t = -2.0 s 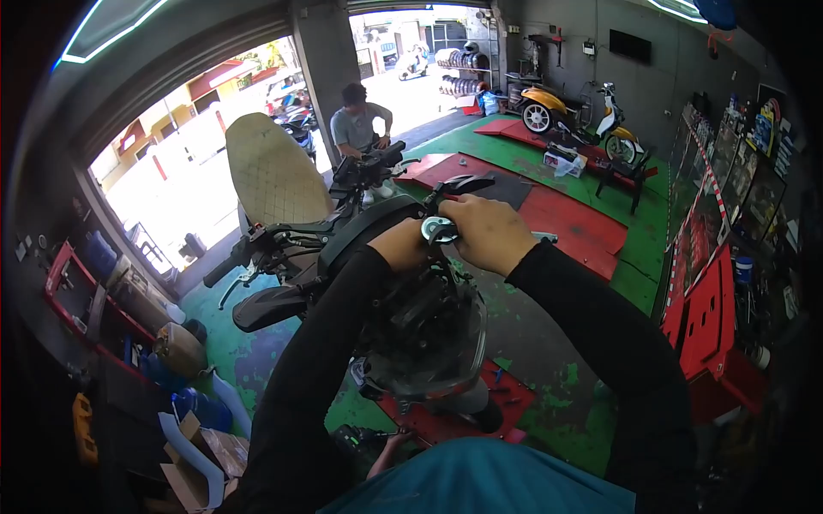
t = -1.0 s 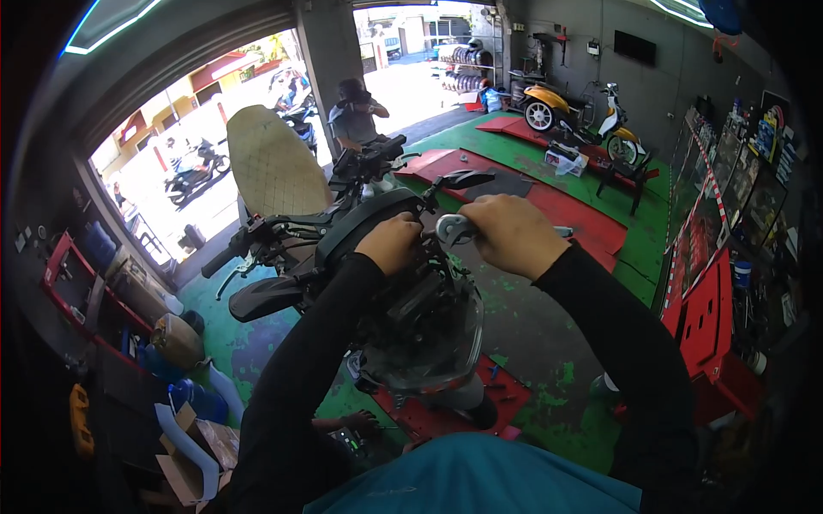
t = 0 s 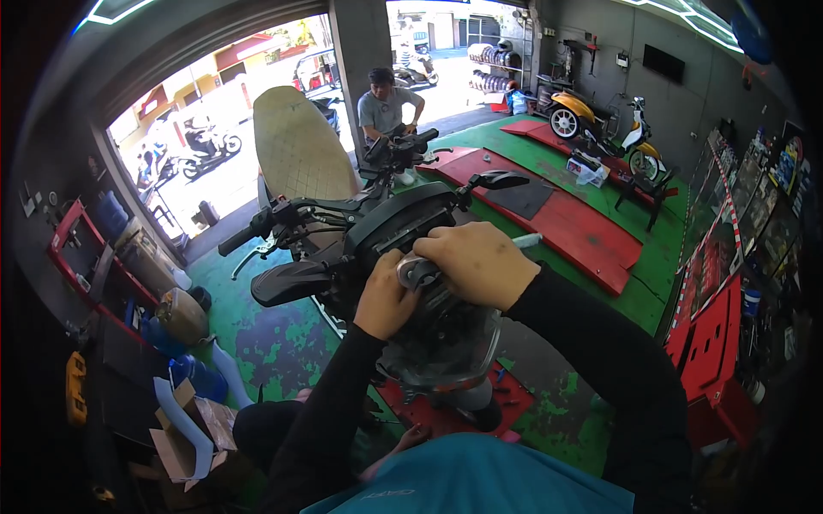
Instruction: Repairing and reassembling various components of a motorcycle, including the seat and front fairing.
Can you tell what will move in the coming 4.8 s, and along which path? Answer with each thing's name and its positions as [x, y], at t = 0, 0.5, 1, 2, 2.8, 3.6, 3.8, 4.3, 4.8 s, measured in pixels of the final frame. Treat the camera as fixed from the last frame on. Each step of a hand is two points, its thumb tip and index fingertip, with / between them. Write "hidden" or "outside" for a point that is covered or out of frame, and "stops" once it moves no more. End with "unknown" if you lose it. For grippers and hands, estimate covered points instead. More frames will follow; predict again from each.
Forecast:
chrome ratchet wrench: [465, 257] [465, 244] [467, 249] [466, 254] [462, 252] [477, 261] [500, 273] [590, 420] outside
chrome socket extension bar: hidden hidden hidden hidden hidden hidden [430, 267] [565, 387] [552, 499]
left hand: [417, 277]/[415, 265] [415, 269]/[415, 249] [409, 270]/[414, 253] [420, 276]/[417, 255] [422, 275]/[426, 253] [401, 276]/[397, 266] [404, 277]/[398, 268] [423, 394]/[428, 395] [443, 419]/[448, 424]
right hand: [441, 268]/[440, 255] [434, 255]/[437, 236] [440, 259]/[430, 238] [438, 259]/[426, 240] [440, 262]/[428, 243] [455, 266]/[441, 248] [484, 280]/[468, 257] [581, 404]/[586, 405] [558, 503]/[562, 507]

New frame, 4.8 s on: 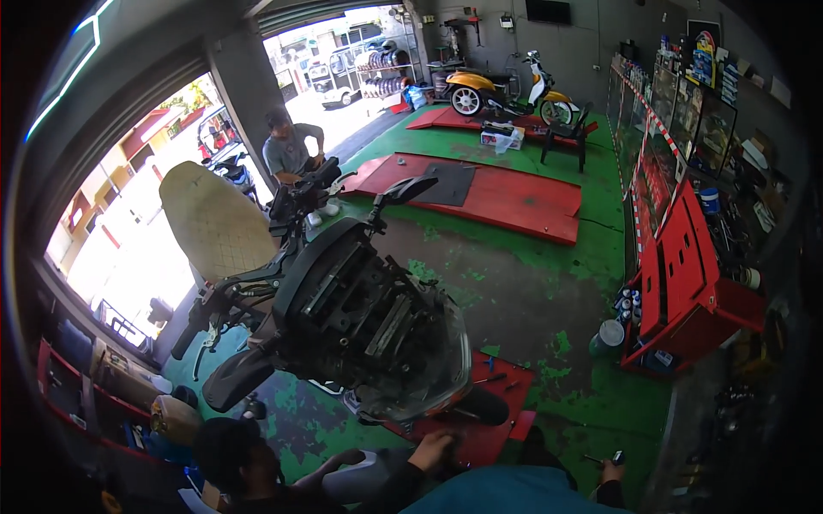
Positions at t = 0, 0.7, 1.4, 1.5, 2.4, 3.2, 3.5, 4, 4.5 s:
chrome ratchet wrench: [612, 470] [587, 424] [523, 464] [509, 462] hidden hidden hidden [490, 444] [490, 444]
chrome socket extension bar: [594, 459] [544, 459] [500, 455] [487, 451] hidden hidden hidden [462, 456] [462, 456]
left hand: [450, 437]/[457, 439] [485, 485]/[487, 483] [474, 488]/[470, 489] [464, 481]/[459, 482] [468, 473]/[462, 468] [481, 471]/[478, 462] [483, 472]/[477, 466] outside [317, 472]/[314, 465]
right hand: [602, 461]/[607, 462] [574, 434]/[580, 429] [506, 469]/[510, 471] [493, 468]/[496, 467] [484, 461]/[486, 458] [489, 442]/[494, 448] [496, 447]/[497, 455] [573, 438]/[572, 440] [550, 368]/[548, 360]

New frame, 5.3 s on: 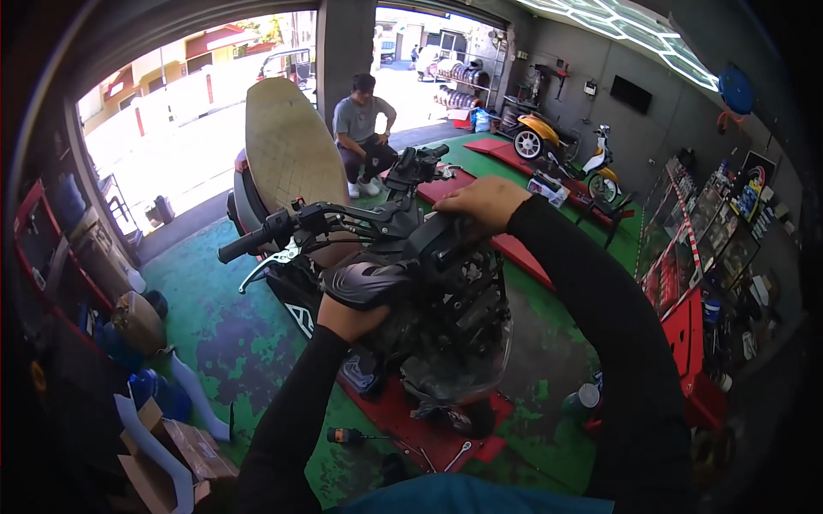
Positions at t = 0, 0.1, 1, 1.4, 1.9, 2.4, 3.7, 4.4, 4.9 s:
long black-handled screwdriver: [404, 448] [404, 448] [404, 448] [404, 448] [404, 448] [404, 448] [376, 503] [316, 417] [283, 410]
left hand: [386, 308]/[383, 277] [385, 305]/[382, 273] [341, 326]/[316, 307] [335, 312]/[318, 281] [324, 281]/[331, 249] [241, 211]/[241, 186] [333, 306]/[340, 284] [311, 400]/[324, 406] [292, 403]/[298, 423]
right hand: [469, 236]/[443, 208] [468, 230]/[437, 203] [483, 242]/[457, 206] [490, 236]/[460, 204] [444, 464]/[437, 470] [407, 458]/[397, 460] [393, 496]/[379, 499] [282, 429]/[295, 420] [265, 423]/[264, 410]

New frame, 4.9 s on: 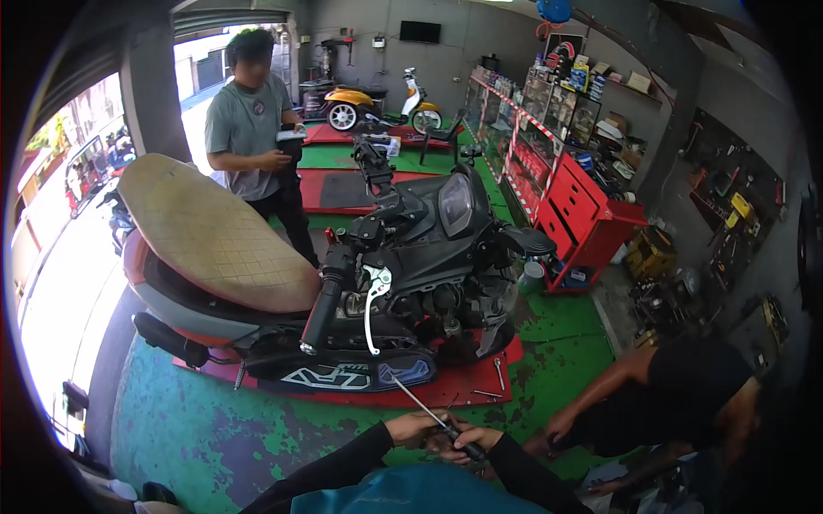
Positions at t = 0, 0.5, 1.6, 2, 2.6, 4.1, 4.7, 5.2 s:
long black-handled screwdriver: [444, 427] [438, 390] [410, 378] [410, 372] [412, 359] [412, 375] [413, 381] [422, 393]
left hand: [444, 413]/[459, 422] [386, 359]/[396, 364] [412, 316]/[419, 319] [396, 310]/[390, 295] [400, 312]/[401, 283] [411, 319]/[427, 325] [410, 301]/[422, 313] [411, 311]/[421, 323]
right hand: [458, 444]/[435, 444] [424, 419]/[438, 401] [405, 393]/[412, 379] [422, 383]/[405, 380] [399, 382]/[418, 364] [416, 411]/[414, 395] [412, 408]/[426, 398] [416, 423]/[432, 398]

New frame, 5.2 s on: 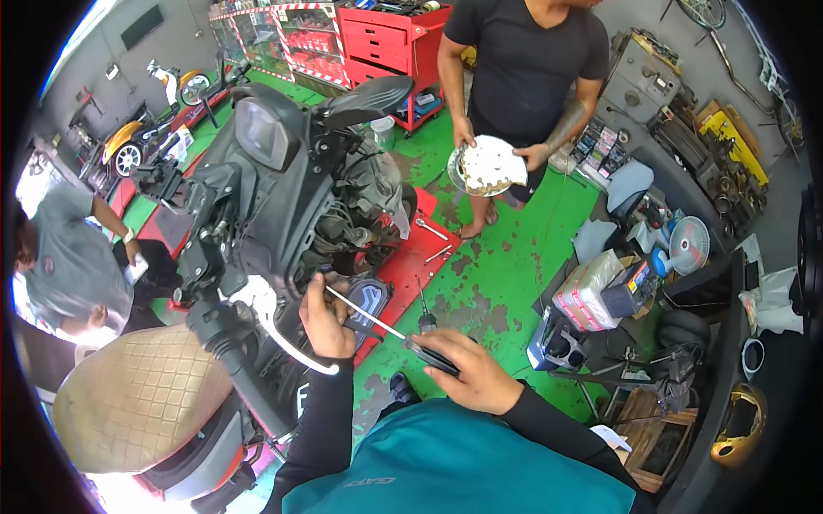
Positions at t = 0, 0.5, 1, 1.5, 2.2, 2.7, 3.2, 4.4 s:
long black-handled screwdriver: [404, 339] [539, 357] [542, 429] [553, 381] hidden hidden [471, 99] [361, 103]
left hand: [314, 278]/[334, 276] [436, 303]/[434, 304] [422, 278]/[420, 280] [426, 292]/[419, 293] [472, 166]/[462, 172] [431, 174]/[429, 185] [446, 186]/[447, 193] [401, 154]/[405, 162]
right hand: [431, 373]/[419, 342] [538, 368]/[542, 358] [541, 431]/[543, 425] [552, 378]/[550, 382] [584, 232]/[580, 233] [542, 134]/[538, 136] [474, 100]/[472, 102] [366, 100]/[361, 104]

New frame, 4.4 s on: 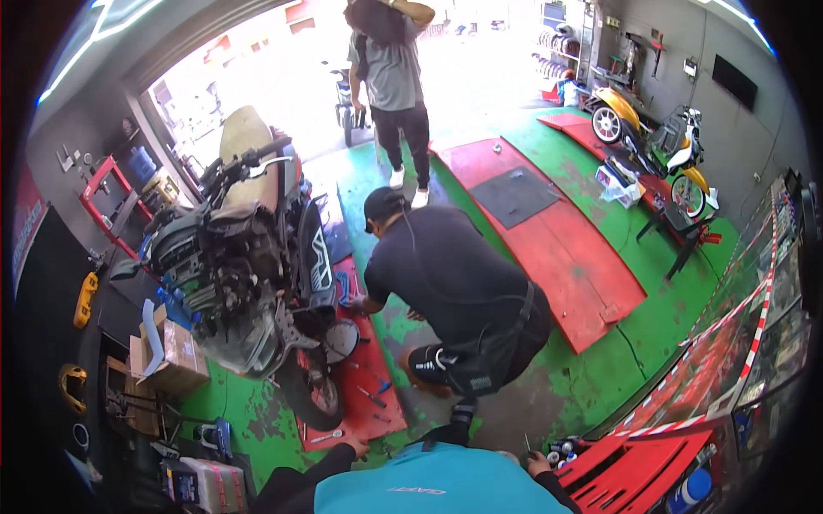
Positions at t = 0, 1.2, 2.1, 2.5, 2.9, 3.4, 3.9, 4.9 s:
long black-handled screwdriver: [530, 451] hidden hidden hidden hidden hidden hidden [321, 165]
left hand: [370, 450]/[368, 451] [450, 470]/[449, 473] [434, 477]/[435, 477] [491, 448]/[488, 454] [495, 423]/[489, 427] [451, 360]/[442, 366] [337, 241]/[337, 240] [301, 199]/[299, 199]
right hand: [527, 459]/[530, 450] [591, 331]/[587, 326] [562, 365]/[563, 360] [586, 344]/[586, 338] [576, 335]/[577, 329] [544, 289]/[542, 280] [511, 255]/[512, 252] [325, 168]/[324, 167]

